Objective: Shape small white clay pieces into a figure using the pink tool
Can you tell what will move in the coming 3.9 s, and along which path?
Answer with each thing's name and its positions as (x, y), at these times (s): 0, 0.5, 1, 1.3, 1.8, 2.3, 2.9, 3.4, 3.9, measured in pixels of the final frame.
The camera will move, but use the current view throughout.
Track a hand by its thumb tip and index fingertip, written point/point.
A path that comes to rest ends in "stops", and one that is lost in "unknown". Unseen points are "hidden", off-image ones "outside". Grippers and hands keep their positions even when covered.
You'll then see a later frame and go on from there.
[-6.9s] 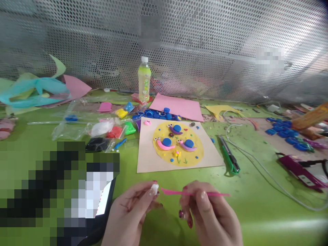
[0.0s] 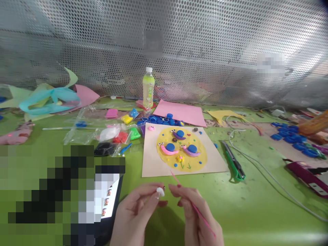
pink plastic sculpting tool: (193, 204) (187, 201) (189, 201) (190, 201) (196, 212) (188, 208) (173, 203) (159, 198) hidden
small white clay piece: (160, 192) (161, 194) (165, 197) (166, 199) (163, 194) (164, 195) hidden hidden hidden
left hand: (163, 189)/(160, 190) (164, 193)/(161, 196) (166, 195)/(165, 196) (169, 199)/(166, 200) (164, 191)/(162, 192) (164, 196)/(161, 195) unknown
right hand: (184, 201)/(174, 192) (169, 202)/(171, 195) (172, 202)/(171, 198) (173, 202)/(171, 200) (188, 206)/(179, 202) (182, 209)/(171, 196) unknown

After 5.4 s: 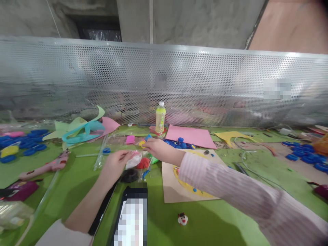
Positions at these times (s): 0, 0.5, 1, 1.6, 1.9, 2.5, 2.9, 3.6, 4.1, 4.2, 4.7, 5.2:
pink plastic sculpting tool: hidden (154, 148) (160, 151) (164, 160) (167, 159) (161, 154) (162, 157) hidden hidden hidden hidden hidden
left hand: (136, 153)/(135, 153) (157, 156)/(161, 159) (160, 158)/(162, 161) (161, 162)/(162, 164) (164, 165)/(164, 166) (161, 164)/(164, 164) (161, 165)/(164, 165) (128, 146)/(128, 145) (133, 152)/(132, 151) stops
right hand: (141, 156)/(140, 151) (153, 158)/(148, 158) (159, 161)/(153, 161) (161, 164)/(155, 165) (164, 167)/(160, 167) (164, 166)/(158, 165) (164, 170)/(157, 168) (143, 154)/(144, 151) (139, 161)/(138, 157) (138, 161)/(138, 156) (139, 162)/(138, 156) (141, 162)/(141, 156)

